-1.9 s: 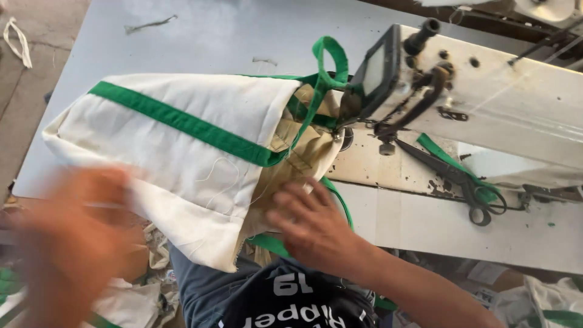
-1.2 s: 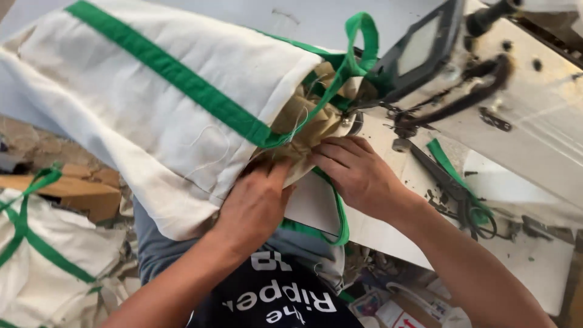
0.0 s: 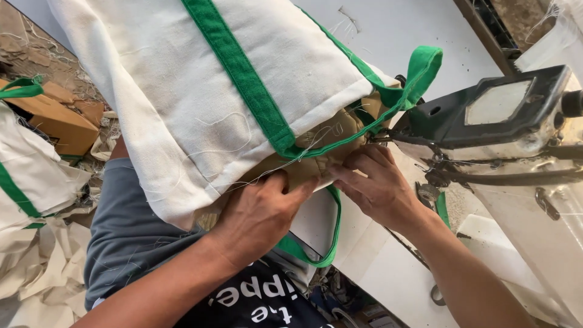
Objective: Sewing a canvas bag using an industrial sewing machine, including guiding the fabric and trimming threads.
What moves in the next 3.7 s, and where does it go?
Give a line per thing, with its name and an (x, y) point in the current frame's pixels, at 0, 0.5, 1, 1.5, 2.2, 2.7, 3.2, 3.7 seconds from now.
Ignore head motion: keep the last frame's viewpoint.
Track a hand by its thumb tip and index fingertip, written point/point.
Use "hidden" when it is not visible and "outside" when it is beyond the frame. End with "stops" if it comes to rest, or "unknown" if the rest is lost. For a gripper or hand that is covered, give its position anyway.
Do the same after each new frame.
white canvas bag with green handles: (228, 91) (228, 95) (233, 94) (224, 92) (253, 122) (253, 107) (262, 116) (250, 114)
left hand: (295, 197)/(328, 172) (306, 199)/(305, 197) (288, 194)/(285, 200) (284, 191)/(286, 200) (331, 177)/(337, 180) (365, 152)/(390, 118) (315, 196)/(349, 197) (319, 206)/(339, 197)
right hand: (336, 181)/(331, 171) (333, 182)/(328, 178) (324, 162)/(327, 159) (303, 197)/(306, 176) (336, 227)/(330, 211) (334, 228)/(330, 213) (334, 235)/(326, 215) (330, 227)/(326, 216)

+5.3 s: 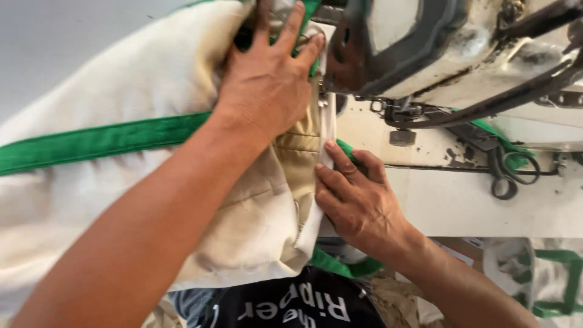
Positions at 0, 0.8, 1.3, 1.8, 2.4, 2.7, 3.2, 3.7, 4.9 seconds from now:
white canvas bag with green handles: (155, 141) (168, 150) (141, 161) (149, 161) (135, 177) (82, 226) (105, 223) (144, 182) (187, 218)
left hand: (312, 77)/(325, 29) (322, 161)/(329, 137) (308, 166)/(316, 141) (250, 135)/(263, 106) (262, 148)/(246, 115) (198, 182)/(135, 74) outside (10, 119)/outside (265, 165)/(274, 129)
right hand: (322, 185)/(321, 189) (404, 189)/(397, 175) unknown

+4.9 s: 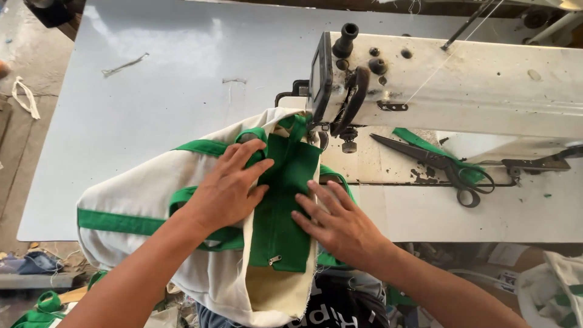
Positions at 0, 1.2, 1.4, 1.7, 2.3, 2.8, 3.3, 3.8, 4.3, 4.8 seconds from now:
white canvas bag with green handles: (214, 223) (208, 227) (211, 231) (208, 227) (211, 224) (217, 218) (228, 204) (226, 197) (225, 202) (234, 205)
left hand: (267, 189)/(272, 164) (289, 191)/(298, 170) (295, 190)/(301, 167) (291, 200)/(303, 172) (300, 186)/(302, 166) (281, 180)/(281, 143) (268, 175)/(270, 128) (301, 192)/(319, 171) (300, 191)/(315, 171) (254, 167)/(279, 161)
right hand: (313, 221)/(293, 215) (321, 186)/(325, 189) (313, 182)/(323, 180) (323, 177)/(323, 170) (314, 183)/(318, 168) (310, 190)/(311, 170) (311, 190)/(312, 171) (340, 206)/(340, 205) (336, 207)/(324, 186) (321, 202)/(311, 184)

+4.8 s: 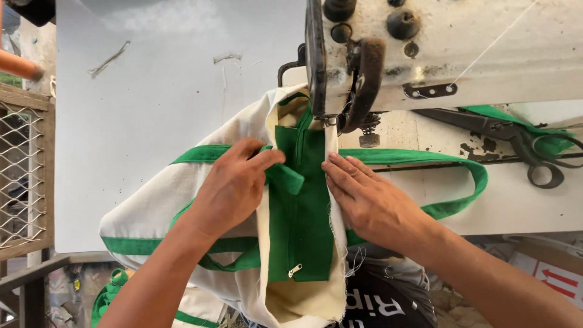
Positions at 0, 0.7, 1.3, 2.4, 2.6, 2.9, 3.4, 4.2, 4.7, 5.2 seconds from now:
white canvas bag with green handles: (237, 214) (227, 217) (218, 221) (233, 222) (231, 219) (235, 212) (232, 214) (235, 242) (233, 227) (233, 223)
left hand: (255, 166)/(283, 157) (311, 177)/(313, 161) (320, 291)/(313, 267) (308, 309)/(304, 289) (304, 307)/(303, 294) (304, 298)/(310, 308) (315, 292)/(316, 293) (301, 206)/(292, 189) (317, 252)/(324, 204) (313, 258)/(324, 209)
right hand: (340, 198)/(326, 177) (339, 196)/(331, 178) (332, 218)/(315, 222) (331, 233)/(313, 244) (329, 237)/(316, 244) (330, 237)/(327, 236) (323, 238)/(314, 246) (338, 275)/(324, 263) stops

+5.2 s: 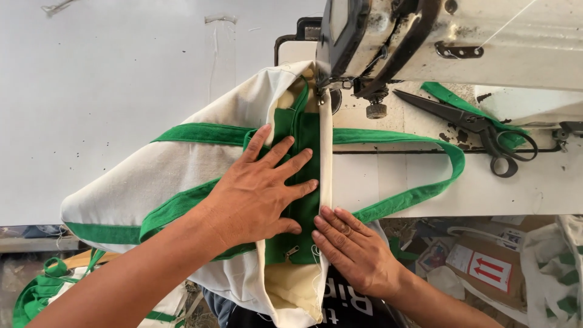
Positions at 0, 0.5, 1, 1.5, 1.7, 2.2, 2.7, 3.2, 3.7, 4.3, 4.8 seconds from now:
white canvas bag with green handles: (219, 191) (223, 193) (227, 185) (228, 189) (227, 198) (236, 185) (233, 192) (229, 190) (222, 183) (222, 175) (222, 168)
left hand: (300, 231)/(315, 182) (272, 133)/(267, 106) (295, 129)/(296, 123) (314, 147)/(317, 133) (299, 84)/(301, 50) (299, 69)/(296, 78) (300, 83)/(317, 73) (300, 65)/(310, 59) (292, 69)/(307, 56) (303, 67)/(302, 68) (317, 50)/(301, 47)
right hand: (328, 250)/(313, 233) (330, 250)/(313, 231) (324, 253)/(313, 230) (344, 251)/(325, 233) (337, 250)/(322, 234) (334, 250)/(320, 232) (336, 250)/(320, 233) (330, 253)/(317, 234) (325, 255)/(311, 232) (325, 261)/(309, 230) (323, 230)/(311, 215)

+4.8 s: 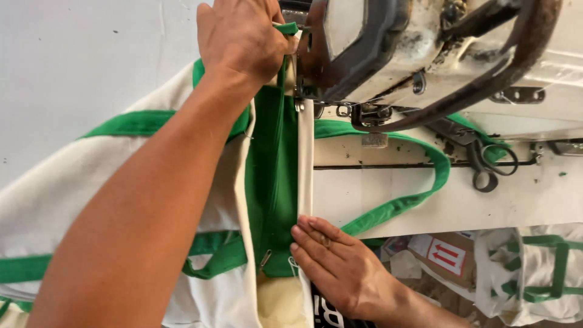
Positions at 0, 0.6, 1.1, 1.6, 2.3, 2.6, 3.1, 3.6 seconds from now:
white canvas bag with green handles: (182, 191) (184, 188) (183, 190) (189, 188) (187, 196) (183, 192) (174, 179) (169, 175)
left hand: (300, 39)/(281, 35) (305, 29)/(276, 18) (275, 223)/(243, 206) (316, 327)/(294, 237) (312, 255)/(301, 217) (313, 228)/(312, 188) (304, 215)/(305, 173) (301, 192)/(302, 159)
right hand: (308, 267)/(294, 246) (312, 254)/(296, 236) (318, 258)/(299, 241) (312, 258)/(305, 247) (314, 266)/(305, 256) (324, 267)/(310, 258) (315, 246)/(305, 242) (312, 229)/(304, 227)

